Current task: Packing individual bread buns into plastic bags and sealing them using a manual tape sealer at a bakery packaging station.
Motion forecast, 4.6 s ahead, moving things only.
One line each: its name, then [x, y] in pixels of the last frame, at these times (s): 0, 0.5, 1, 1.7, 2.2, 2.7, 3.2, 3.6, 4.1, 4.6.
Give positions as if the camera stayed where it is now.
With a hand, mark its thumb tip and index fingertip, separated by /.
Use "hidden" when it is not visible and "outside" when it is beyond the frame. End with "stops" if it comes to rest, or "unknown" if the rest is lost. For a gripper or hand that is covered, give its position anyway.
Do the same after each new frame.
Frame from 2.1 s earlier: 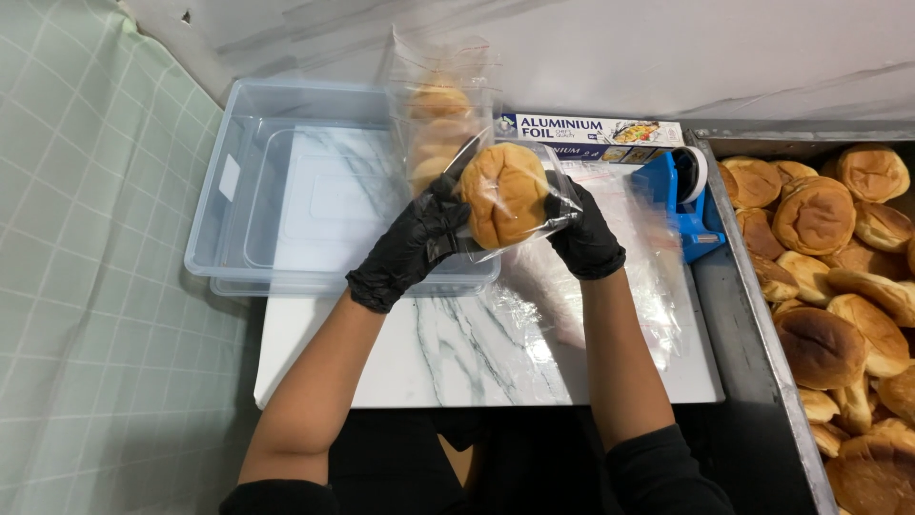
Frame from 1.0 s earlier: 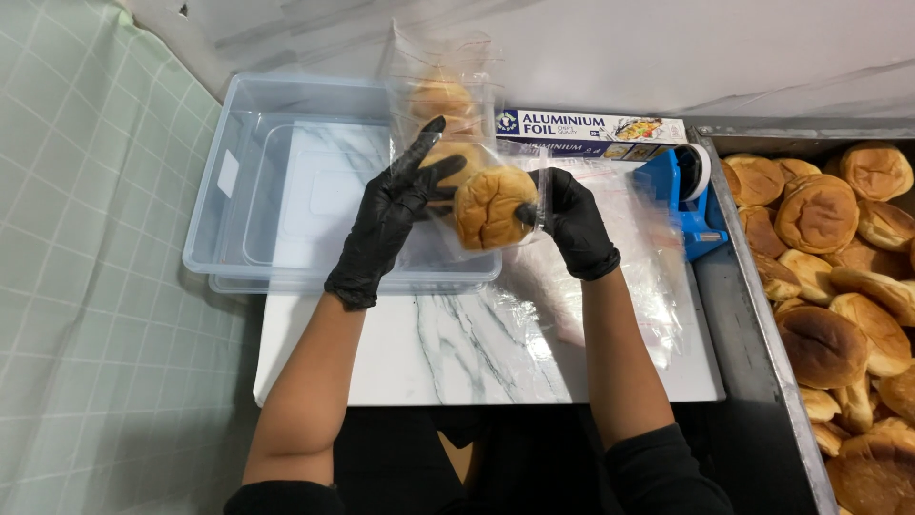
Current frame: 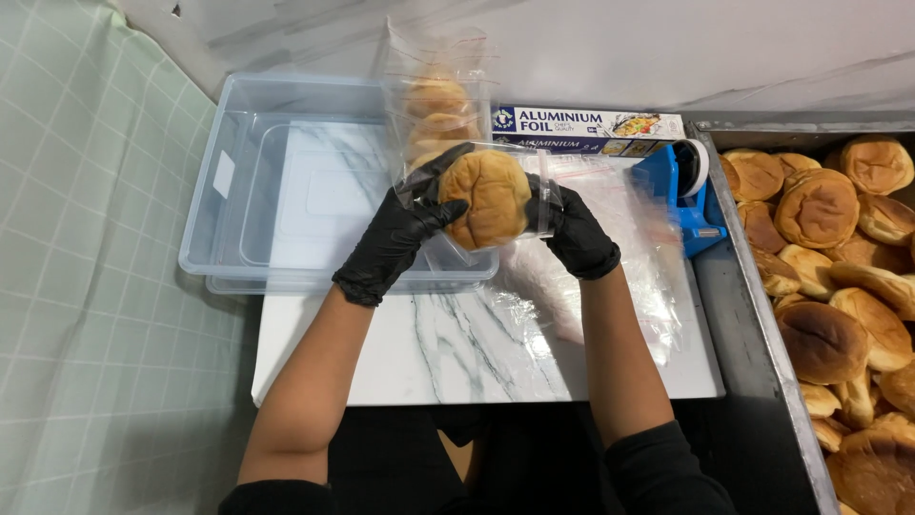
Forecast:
bread bun in clear plastic bag: [485, 199] [490, 202] [494, 201] [477, 210] [485, 224] [499, 166] [497, 174] [494, 182] [495, 178] [477, 174]
left hand: [485, 186]/[468, 144] [484, 186]/[473, 152] [473, 187]/[466, 171] [464, 170]/[465, 156] [485, 188]/[478, 151] [486, 205]/[456, 149] [502, 216]/[471, 148] [505, 228]/[485, 178] [503, 215]/[484, 184] [485, 210]/[441, 147]
right hand: [514, 199]/[513, 187] [528, 193]/[521, 192] [541, 181]/[532, 185] [529, 185]/[520, 179] [493, 216]/[494, 193] [507, 203]/[507, 187] [505, 200]/[511, 188] [504, 195]/[512, 186] [503, 190]/[521, 191] [482, 217]/[505, 198]

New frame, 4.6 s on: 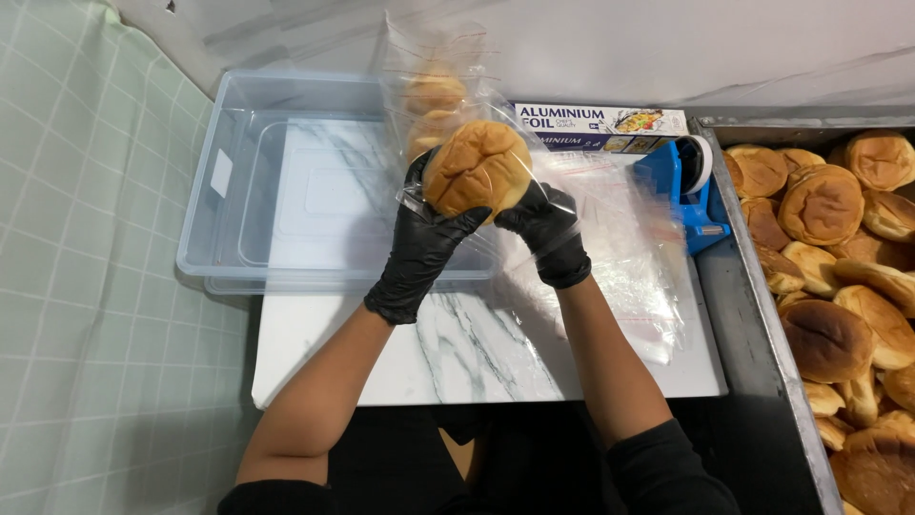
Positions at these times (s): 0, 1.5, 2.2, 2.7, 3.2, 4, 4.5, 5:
bread bun in clear plastic bag: [478, 170] [472, 183] [478, 192] [441, 148] [456, 159] [463, 166] [470, 169] [487, 172]
left hand: [485, 208]/[441, 144] [461, 180]/[463, 160] [488, 198]/[479, 167] [447, 159]/[439, 141] [452, 165]/[445, 146] [462, 179]/[449, 152] [470, 180]/[456, 155] [430, 160]/[440, 139]
right hand: [482, 214]/[506, 195] [532, 185]/[535, 170] [544, 175]/[544, 149] [535, 184]/[529, 157] [525, 172]/[515, 178] [525, 178]/[521, 176] [525, 170]/[500, 180] [546, 166]/[521, 150]

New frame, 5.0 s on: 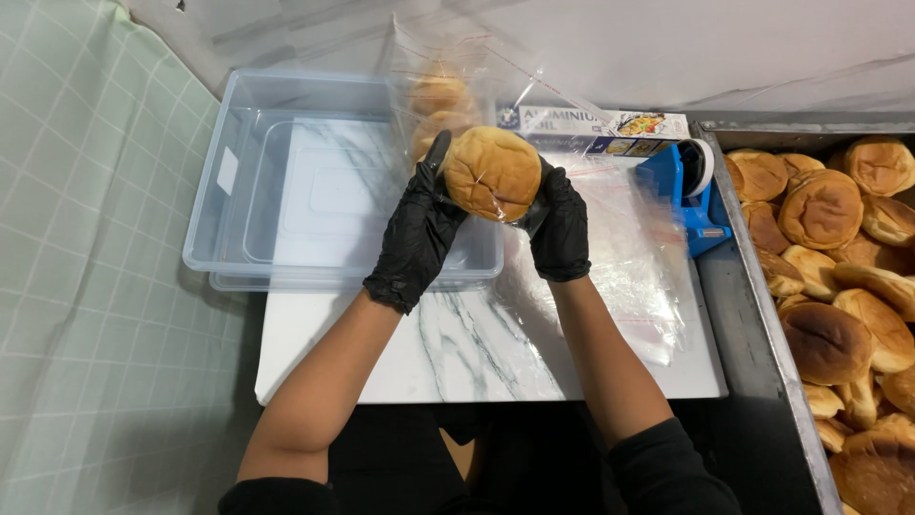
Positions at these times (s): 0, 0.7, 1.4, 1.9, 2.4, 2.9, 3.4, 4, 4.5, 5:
bread bun in clear plastic bag: [492, 173] [484, 205] [496, 200] [511, 193] [492, 198] [469, 171] [460, 165] [482, 192] [487, 197] [492, 204]
left hand: [436, 161]/[445, 140] [448, 154]/[453, 148] [430, 162]/[453, 151] [434, 158]/[439, 176] [480, 199]/[470, 183] [453, 171]/[442, 158] [445, 164]/[433, 150] [469, 187]/[461, 168] [480, 194]/[473, 172] [461, 166]/[472, 163]
right hand: [550, 168]/[525, 152] [556, 174]/[526, 162] [555, 174]/[519, 168] [556, 169]/[534, 160] [551, 168]/[548, 160] [522, 187]/[526, 161] [533, 177]/[542, 145] [544, 167]/[527, 151] [553, 165]/[531, 149] [533, 183]/[529, 159]

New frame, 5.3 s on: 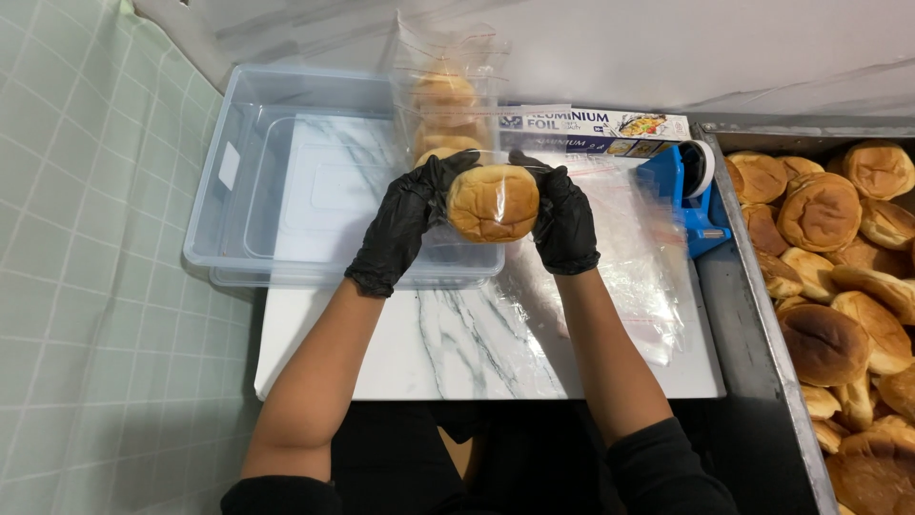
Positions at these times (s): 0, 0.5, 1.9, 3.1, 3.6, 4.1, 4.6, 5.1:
bread bun in clear plastic bag: [493, 202] [506, 197] [491, 205] [469, 177] [472, 176] [490, 179] [507, 167] [466, 151]
left hand: [450, 150]/[469, 150] [446, 167]/[456, 141] [485, 203]/[473, 167] [455, 172]/[439, 142] [455, 168]/[440, 140] [475, 179]/[434, 132] [523, 236]/[493, 162] [457, 179]/[448, 147]
right hand: [563, 168]/[514, 158] [550, 171]/[530, 153] [585, 161]/[568, 156] [513, 196]/[519, 183] [518, 181]/[513, 168] [501, 189]/[513, 170] [500, 192]/[537, 167] [434, 255]/[455, 196]

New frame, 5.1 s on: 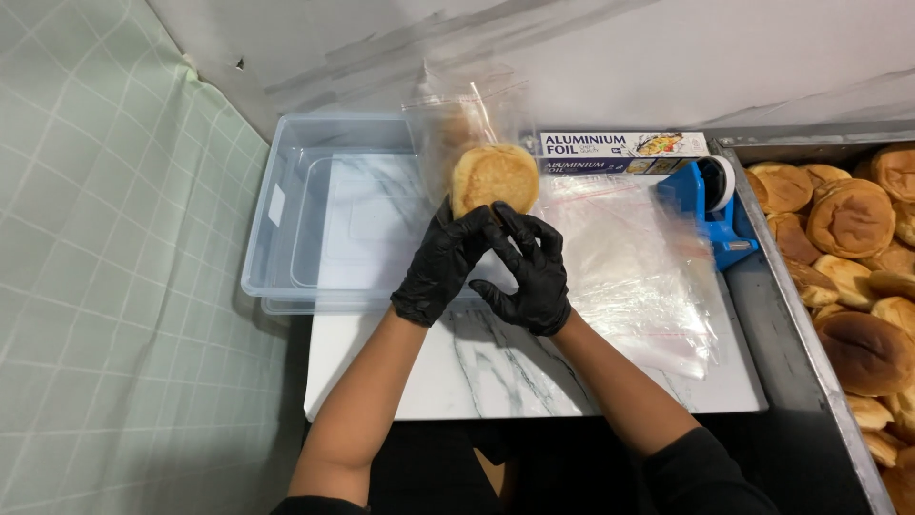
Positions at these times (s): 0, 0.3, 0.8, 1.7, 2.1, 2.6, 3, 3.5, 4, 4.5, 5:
bread bun in clear plastic bag: [495, 182] [506, 194] [527, 222] [533, 226] [536, 230] [532, 222] [558, 199] [556, 206] [530, 227] stops
left hand: [488, 208]/[477, 179] [495, 215]/[493, 179] [514, 238]/[518, 203] [528, 232]/[525, 218] [534, 241]/[529, 216] [532, 228]/[524, 207] [513, 221]/[512, 205] [499, 208]/[494, 198] [479, 197]/[479, 198] [470, 190]/[472, 198] [460, 190]/[466, 192]
right hand: [468, 279]/[487, 223] [538, 235]/[561, 184] [575, 202]/[580, 193] [593, 190]/[600, 193] [600, 185]/[606, 187] [544, 213]/[547, 188] [584, 184]/[589, 174] [580, 187]/[588, 175] [536, 208]/[549, 185] stops

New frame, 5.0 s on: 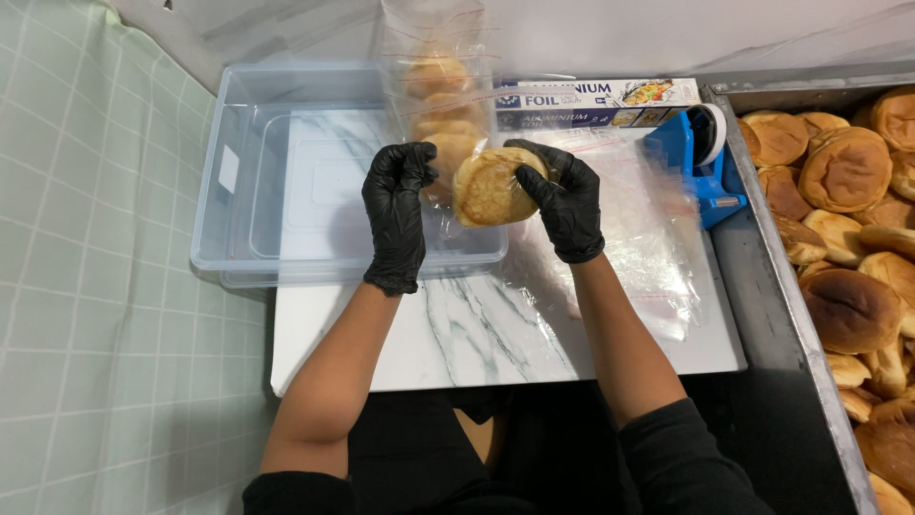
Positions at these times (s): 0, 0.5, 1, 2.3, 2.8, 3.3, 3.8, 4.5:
bread bun in clear plastic bag: [499, 186] [500, 186] [501, 186] [485, 150] [497, 149] [530, 140] [512, 145] [522, 140]
left hand: [419, 146]/[427, 148] [411, 146]/[420, 143] [410, 145]/[420, 144] [474, 161]/[470, 138] [465, 160]/[467, 138] [440, 160]/[481, 140] [469, 166]/[455, 141] [484, 184]/[468, 164]
right hand: [506, 166]/[519, 140] [510, 165]/[522, 139] [508, 166]/[523, 140] [504, 184]/[514, 155] [490, 201]/[489, 148] [521, 163]/[563, 127] [513, 166]/[533, 128] [521, 153]/[536, 116]

